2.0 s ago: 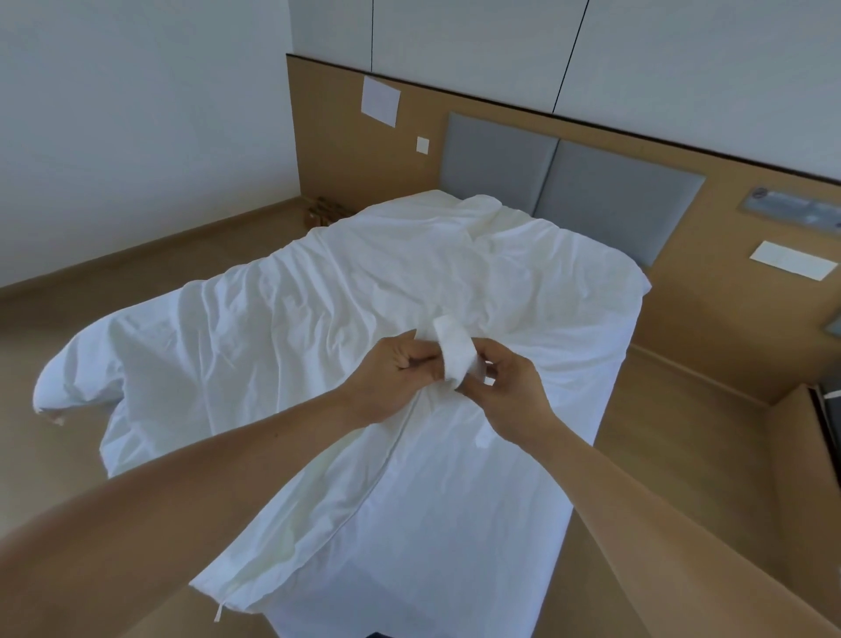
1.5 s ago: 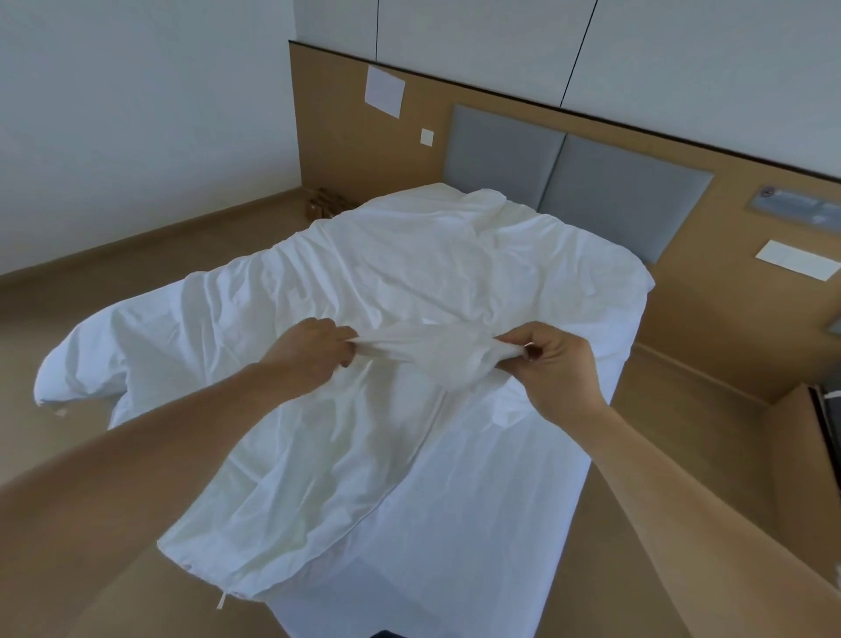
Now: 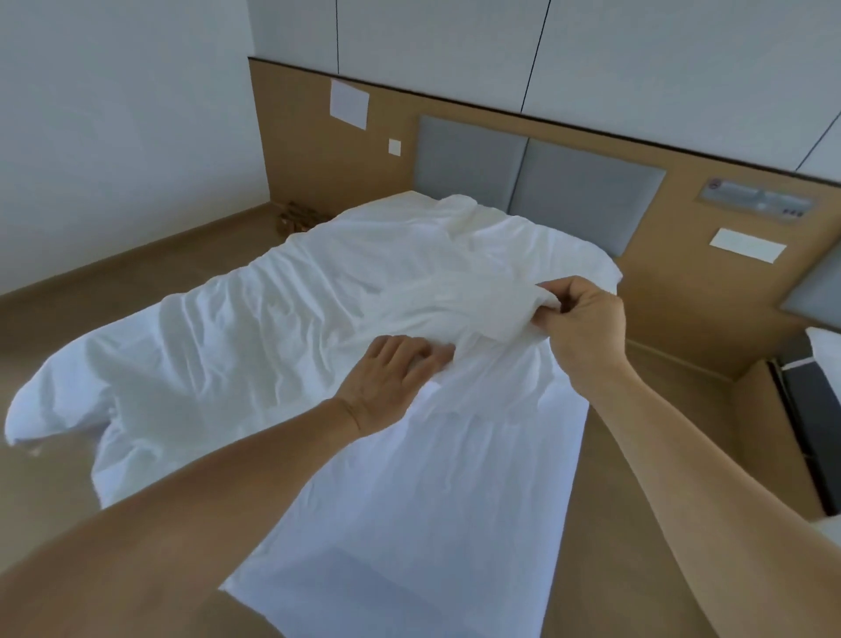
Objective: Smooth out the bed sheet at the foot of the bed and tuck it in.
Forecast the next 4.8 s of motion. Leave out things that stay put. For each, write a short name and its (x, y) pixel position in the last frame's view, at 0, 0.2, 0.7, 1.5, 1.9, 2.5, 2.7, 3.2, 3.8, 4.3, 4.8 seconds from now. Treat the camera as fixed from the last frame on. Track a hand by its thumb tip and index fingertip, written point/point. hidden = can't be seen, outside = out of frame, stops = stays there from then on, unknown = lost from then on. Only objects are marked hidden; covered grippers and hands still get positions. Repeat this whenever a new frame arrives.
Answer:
white duvet: (328, 309) (322, 321) (391, 343) (442, 436) (443, 434) (477, 402) (446, 405) (426, 390) (442, 390) (482, 385) (501, 392)
left hand: (400, 369)/(443, 342) (405, 394)/(440, 366) (439, 460)/(426, 447) outside/(544, 535) outside (546, 608)/(492, 555) (525, 615)/(461, 566) (510, 549)/(460, 518) (495, 546)/(483, 527) (556, 626)/(550, 614) (598, 474)/(554, 447)
right hand: (534, 314)/(533, 295) (515, 310)/(513, 294) (572, 424)/(572, 413) (626, 610)/(596, 595) outside outside outside (518, 442)/(523, 454) (494, 388)/(481, 398) (587, 427)/(588, 427) (593, 429)/(585, 441)

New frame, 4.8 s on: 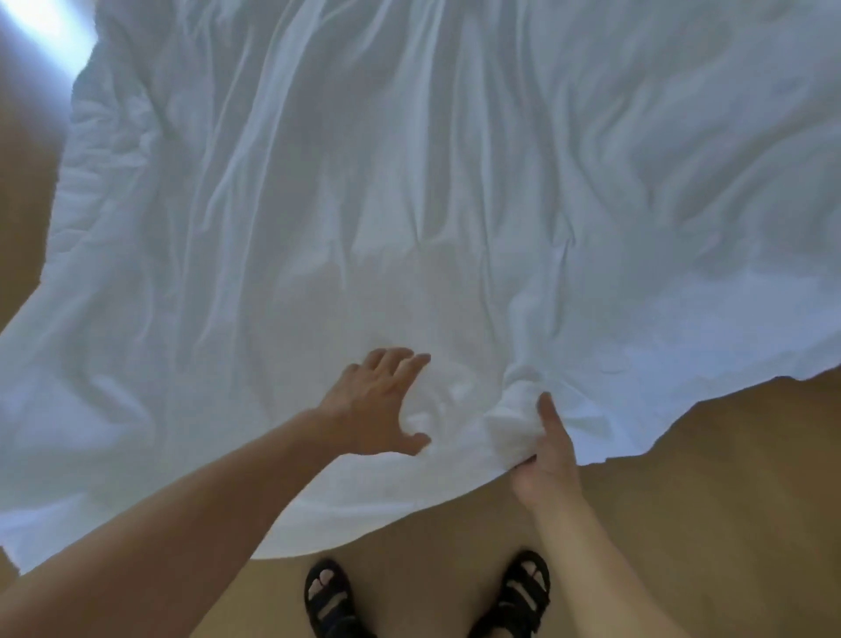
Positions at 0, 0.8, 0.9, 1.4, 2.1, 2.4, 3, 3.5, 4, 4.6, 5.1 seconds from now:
white duvet: (427, 210) (552, 192) (553, 188) (540, 206) (702, 175) (704, 153) (645, 154) (727, 135) outside outside outside
left hand: (433, 436)/(425, 348) (471, 405)/(493, 395) (470, 411)/(496, 402) (524, 405)/(514, 375) (662, 244)/(641, 269) (624, 229)/(618, 255) (552, 239)/(543, 261) (803, 241)/(796, 208) outside outside outside
right hand: (534, 393)/(517, 401) (669, 318)/(665, 324) (685, 341)/(686, 339) (672, 422)/(672, 438) (829, 320)/(824, 340) (760, 332)/(767, 359) (732, 308)/(726, 323) outside outside outside outside

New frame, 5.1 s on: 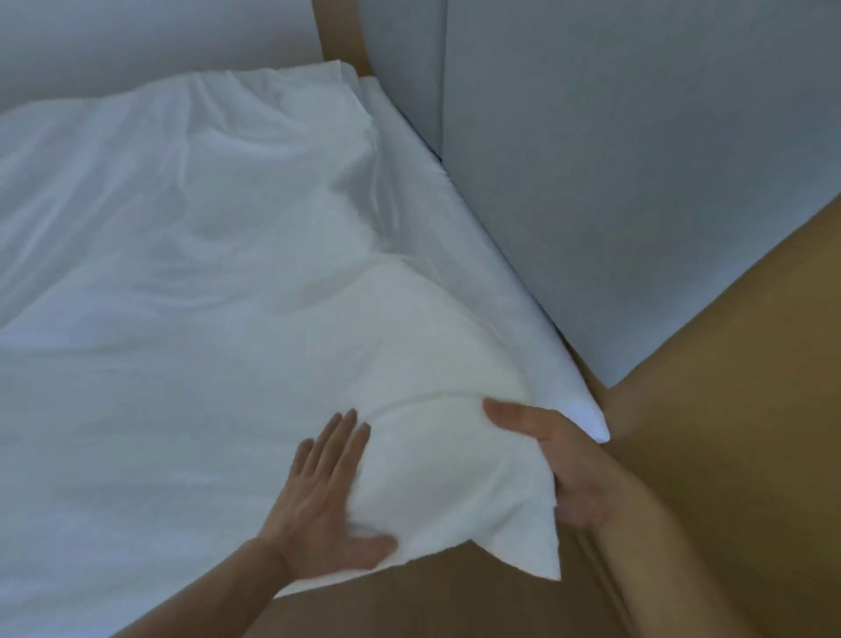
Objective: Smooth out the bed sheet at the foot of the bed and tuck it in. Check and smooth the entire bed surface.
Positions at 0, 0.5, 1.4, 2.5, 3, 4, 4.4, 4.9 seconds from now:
white duvet: (210, 329) (177, 407) (256, 367) (207, 372) (92, 379) outside outside outside
left hand: (394, 537)/(366, 422) (386, 624)/(405, 577) (288, 469)/(289, 492) (439, 376)/(413, 391) (349, 479)/(349, 459) outside outside outside
right hand: (475, 412)/(458, 423) (543, 610)/(553, 582) (509, 458)/(516, 465) (395, 540)/(387, 469) (329, 623)/(320, 573) outside outside outside

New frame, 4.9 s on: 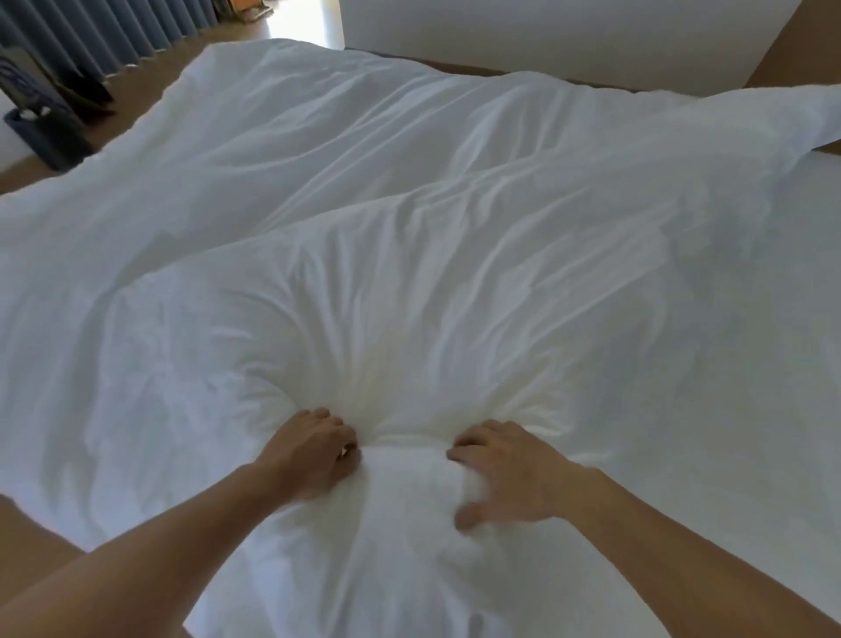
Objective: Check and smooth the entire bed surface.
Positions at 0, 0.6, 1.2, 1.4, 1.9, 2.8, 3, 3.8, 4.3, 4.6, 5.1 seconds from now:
white duvet: (368, 250) (331, 301) (317, 324) (294, 321) (298, 284) (325, 262) (304, 268) (310, 371) (743, 550) outside outside
left hand: (358, 449)/(345, 459) (348, 557)/(350, 489) (321, 635)/outside (313, 590)/(299, 596) (261, 470)/(285, 447) (231, 337)/(199, 331) (200, 305)/(196, 316) outside outside/(702, 509) outside outside
right hand: (449, 505)/(446, 455) (486, 492)/(487, 501) (497, 590)/(515, 630) (456, 623)/outside outside (330, 484)/(330, 418) (316, 523)/(315, 444) (584, 534)/(596, 526) outside outside outside

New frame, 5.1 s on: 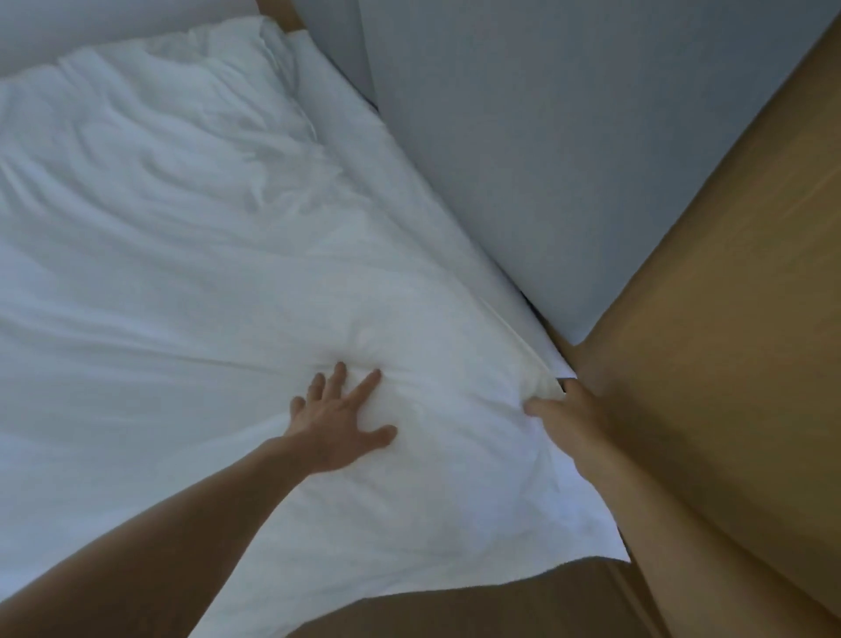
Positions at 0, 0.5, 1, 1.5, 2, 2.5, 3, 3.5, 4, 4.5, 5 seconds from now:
white duvet: (236, 322) (286, 267) (272, 297) (158, 342) outside outside outside outside outside outside outside
left hand: (394, 423)/(373, 363) (438, 299)/(397, 249) (448, 357)/(434, 314) (322, 428)/(312, 377) outside outside outside outside outside outside outside
right hand: (527, 403)/(540, 392) (597, 275)/(617, 279) (566, 390)/(600, 387) (447, 383)/(471, 333) (101, 530)/(131, 462) outside outside outside outside outside outside

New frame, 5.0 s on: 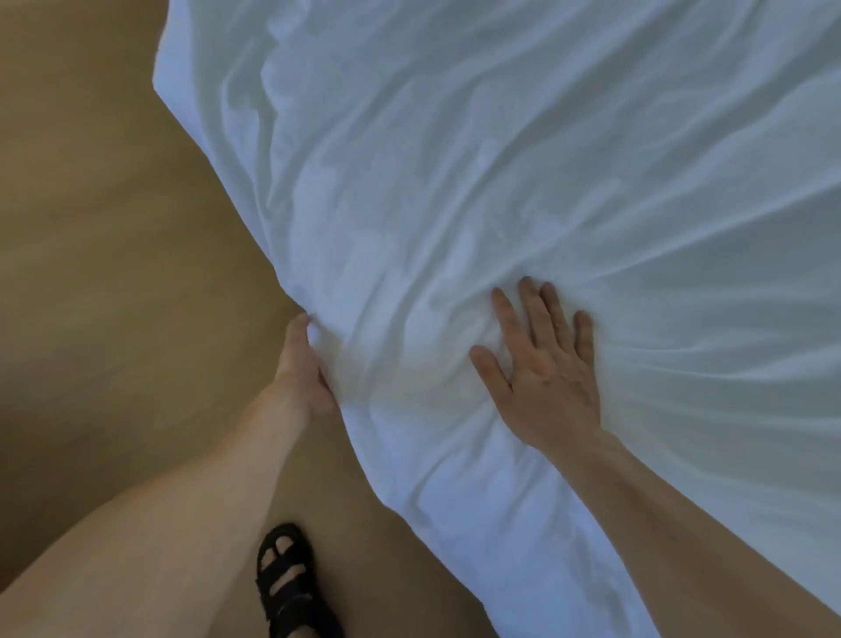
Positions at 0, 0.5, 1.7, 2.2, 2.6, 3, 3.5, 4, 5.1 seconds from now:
white duvet: (591, 210) (525, 170) (478, 130) (469, 91) (471, 99) (445, 77) (405, 35) outside outside
left hand: (324, 308)/(353, 330) (285, 275)/(290, 290) (216, 229)/(218, 236) (193, 186)/(202, 207) (97, 193)/(111, 220) (166, 197)/(175, 212) (151, 63)/(167, 82) (163, 3)/(179, 1) outside
right hand: (482, 348)/(504, 290) (473, 351)/(500, 299) (435, 250)/(453, 206) (366, 188)/(393, 150) (363, 199)/(392, 167) (362, 182)/(396, 146) (305, 98)/(330, 70) (294, 39)/(319, 10) outside/(334, 7)

